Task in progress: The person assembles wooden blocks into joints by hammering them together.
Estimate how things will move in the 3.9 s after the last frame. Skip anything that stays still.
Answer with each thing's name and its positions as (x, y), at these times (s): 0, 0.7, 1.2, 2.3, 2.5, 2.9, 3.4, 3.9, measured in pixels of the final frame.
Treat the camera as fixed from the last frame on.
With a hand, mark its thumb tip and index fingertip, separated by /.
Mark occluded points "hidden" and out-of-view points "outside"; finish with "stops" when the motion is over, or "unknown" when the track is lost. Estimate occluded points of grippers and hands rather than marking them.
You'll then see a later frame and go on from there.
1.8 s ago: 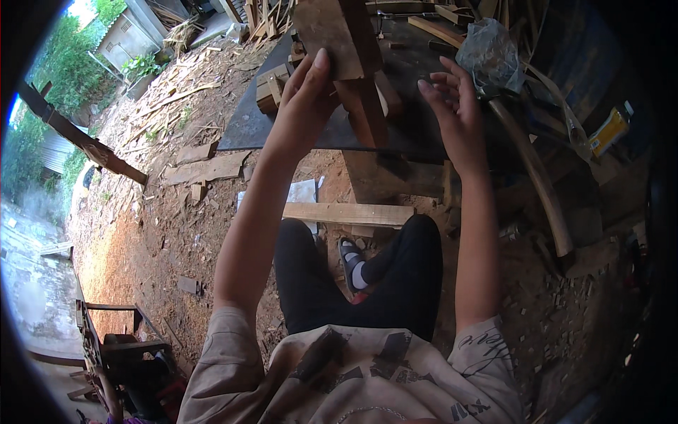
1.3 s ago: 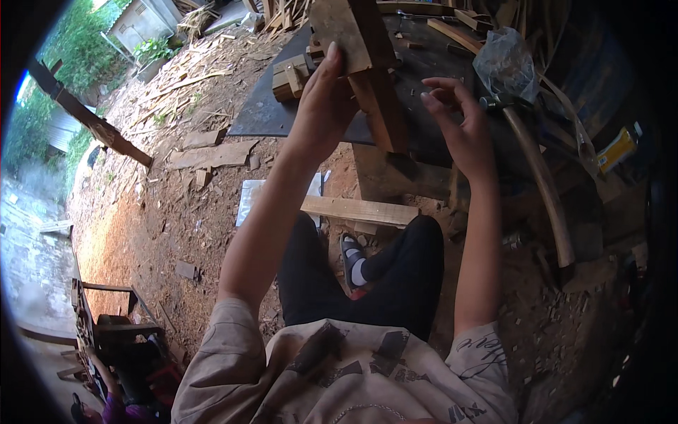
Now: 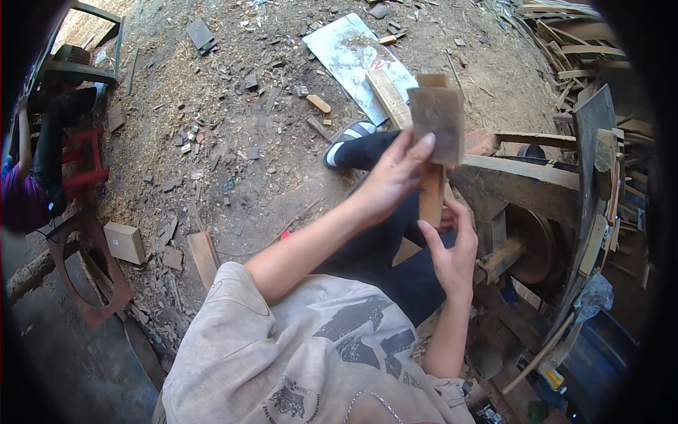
large dark angled wooden block: (435, 125) (266, 54) (263, 77) (402, 16) (470, 32) (646, 216) (630, 280) (621, 294)
reddish-brown wooden piece: (431, 193) (296, 74) (292, 90) (420, 87) (479, 135) (571, 251) (581, 274) (571, 296)
yellowish wooden piece with chipped end: (318, 103) (318, 103) (318, 103) (461, 158) (502, 227) (587, 339) (582, 324) (582, 324)
left hand: (425, 133)/(432, 127) (263, 57)/(279, 58) (263, 78)/(272, 80) (373, 18)/(413, 28) (428, 33)/(490, 54) (636, 225)/(632, 207) (627, 287)/(619, 268) (614, 306)/(617, 270)
right hand: (421, 222)/(442, 197) (360, 98)/(359, 99) (311, 118)/(313, 110) (435, 193)/(450, 165) (473, 252)/(494, 233) (559, 326)/(582, 332) (558, 330)/(574, 326) (555, 331)/(567, 329)

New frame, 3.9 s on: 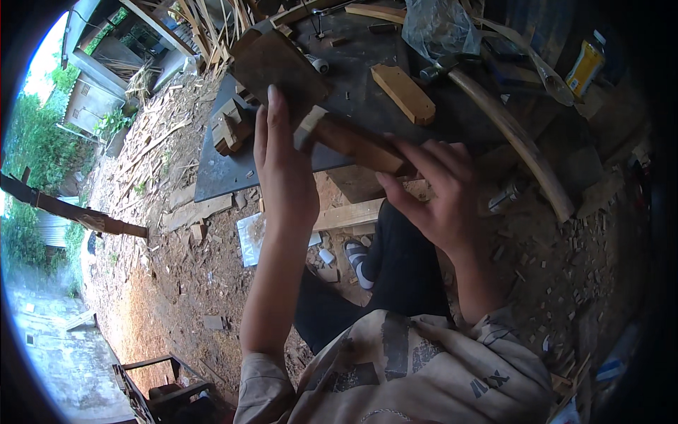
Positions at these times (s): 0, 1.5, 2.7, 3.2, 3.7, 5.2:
large dark angled wooden block: (280, 74) (330, 89) stops
reddish-brown wooden piece: (355, 142) (407, 75) stops
yellowish wooden piece with chipped end: (403, 93) (359, 153) (301, 173) (307, 172) (310, 170) (290, 170)
claw hammer with wooden handle: (503, 125) (503, 125) (413, 119) (465, 26) (445, 23) (366, 151)
left hand: (276, 102)/(277, 90) (350, 156)/(370, 164) (314, 187)/(291, 192) (316, 194)/(289, 209) (320, 197)/(292, 206) (295, 188)/(265, 187)
right hand: (389, 176)/(401, 135) (526, 126)/(545, 107) (444, 183)/(448, 147) (472, 122)/(470, 61) (463, 122)/(461, 44) (419, 183)/(390, 137)

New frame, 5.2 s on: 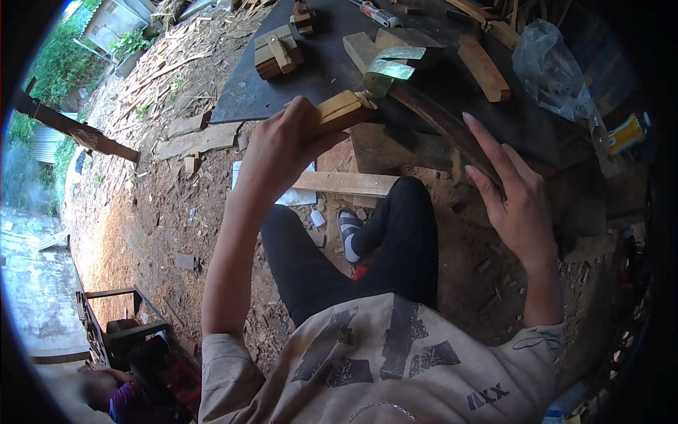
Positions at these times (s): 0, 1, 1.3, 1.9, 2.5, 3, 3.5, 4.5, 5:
yellowish wooden piece with chipped end: (337, 113) (337, 157) (336, 185) (331, 203) (351, 193) (363, 193) (435, 155) (485, 116) (476, 130)
claw hammer with wooden handle: (440, 119) (508, 158) (503, 153) (498, 204) (491, 199) (496, 195) (528, 196) (544, 174) (525, 200)
left hand: (339, 135)/(306, 123) (326, 181)/(311, 125) (344, 203)/(291, 142) (343, 194)/(291, 170) (364, 229)/(318, 155) (378, 231)/(348, 158) (434, 190)/(422, 121) (477, 130)/(502, 95) (466, 154)/(489, 106)
right hand: (476, 170)/(472, 115) (468, 179)/(488, 161) (487, 193)/(476, 172) (467, 244)/(471, 198) (470, 230)/(471, 191) (472, 218)/(484, 190) (507, 214)/(513, 199) (526, 195)/(526, 190) (505, 209)/(513, 192)

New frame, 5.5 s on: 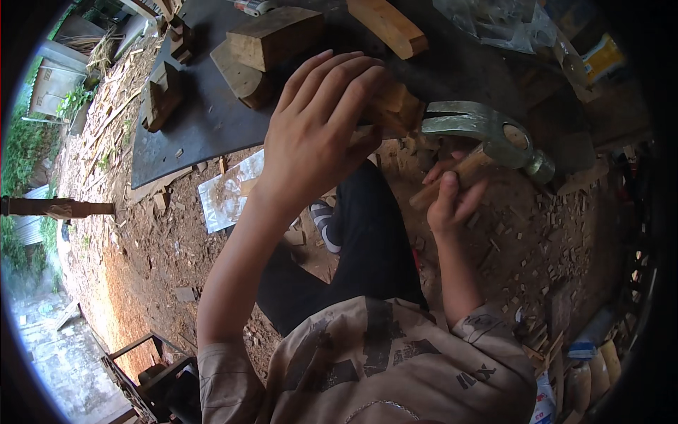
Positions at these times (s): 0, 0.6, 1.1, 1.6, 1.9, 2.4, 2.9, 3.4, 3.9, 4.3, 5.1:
yellowish wooden piece with chipped end: (392, 107) (391, 109) (378, 106) (386, 105) (385, 105) (390, 106) (399, 99) (411, 106) (424, 98) (422, 97) (402, 111)
claw hammer with wooden handle: (479, 161) (479, 158) (443, 152) (457, 143) (471, 143) (475, 157) (519, 162) (526, 169) (517, 175) (510, 174) (493, 159)
left hand: (372, 126)/(390, 70) (360, 124)/(385, 74) (359, 121)/(386, 71) (362, 124)/(384, 75) (362, 121)/(382, 75) (369, 124)/(388, 71) (391, 109)/(393, 71) (396, 91)/(395, 63) (405, 83)/(407, 64) (404, 84)/(403, 62) (390, 100)/(390, 65)
right hand: (449, 173)/(468, 147) (439, 170)/(457, 144) (427, 176)/(462, 153) (431, 170)/(472, 144) (454, 181)/(489, 149) (451, 183)/(498, 154) (481, 175)/(503, 157) (492, 175)/(511, 150) (487, 172)/(507, 148) (480, 172)/(500, 149) (464, 175)/(482, 147)

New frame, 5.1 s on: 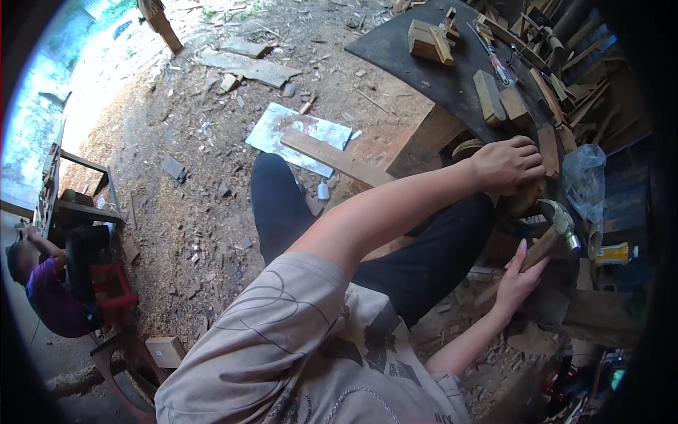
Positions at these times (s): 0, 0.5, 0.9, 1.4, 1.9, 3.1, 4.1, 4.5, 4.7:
yellowish wooden piece with chipped end: (527, 192) (528, 182) (526, 176) (522, 173) (528, 177) (531, 184) (530, 179) stops
claw hammer with wooden handle: (541, 246) (538, 235) (538, 235) (533, 232) (539, 233) (528, 245) (531, 238) stops
left hand: (525, 183)/(541, 171) (521, 181)/(541, 168) (511, 177)/(536, 160) (512, 176)/(536, 161) (518, 181)/(538, 164) (514, 185)/(543, 173) (519, 187)/(542, 167) (517, 176)/(539, 163) (517, 177)/(537, 165)
right hand: (527, 242)/(537, 239) (522, 238)/(533, 230) (527, 239)/(545, 234) (522, 240)/(538, 233) (526, 242)/(542, 237) (514, 256)/(535, 254) (520, 245)/(534, 244) (521, 245)/(535, 238) (520, 245)/(536, 237)

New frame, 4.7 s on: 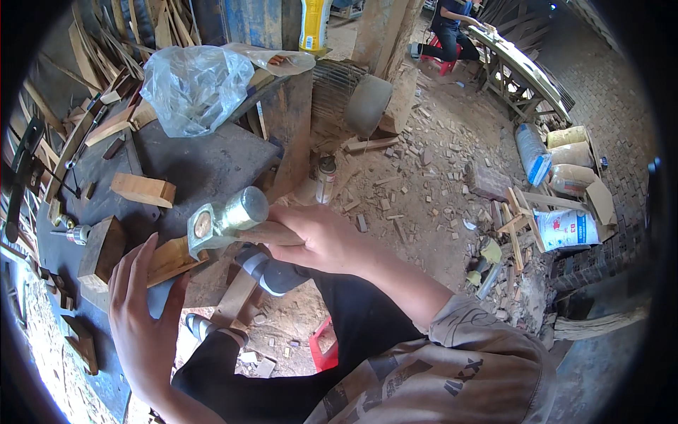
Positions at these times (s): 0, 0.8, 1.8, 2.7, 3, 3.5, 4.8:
yellowish wooden piece with chipped end: (172, 261) (182, 267) (145, 263) (153, 270) stops
claw hammer with wooden handle: (257, 231) (279, 231) (261, 237) (250, 238) (247, 239) (250, 246) (257, 232)
left hand: (177, 280)/(155, 241) (181, 290)/(163, 262) (166, 275)/(111, 253) (171, 281)/(117, 255) (170, 283)/(120, 255) (175, 284)/(124, 254) (171, 289)/(131, 252)
right hand: (275, 248)/(262, 218) (280, 246)/(274, 224) (248, 281)/(229, 247) (242, 293)/(237, 273) (243, 292)/(238, 270) (244, 297)/(237, 275) (254, 267)/(236, 217)

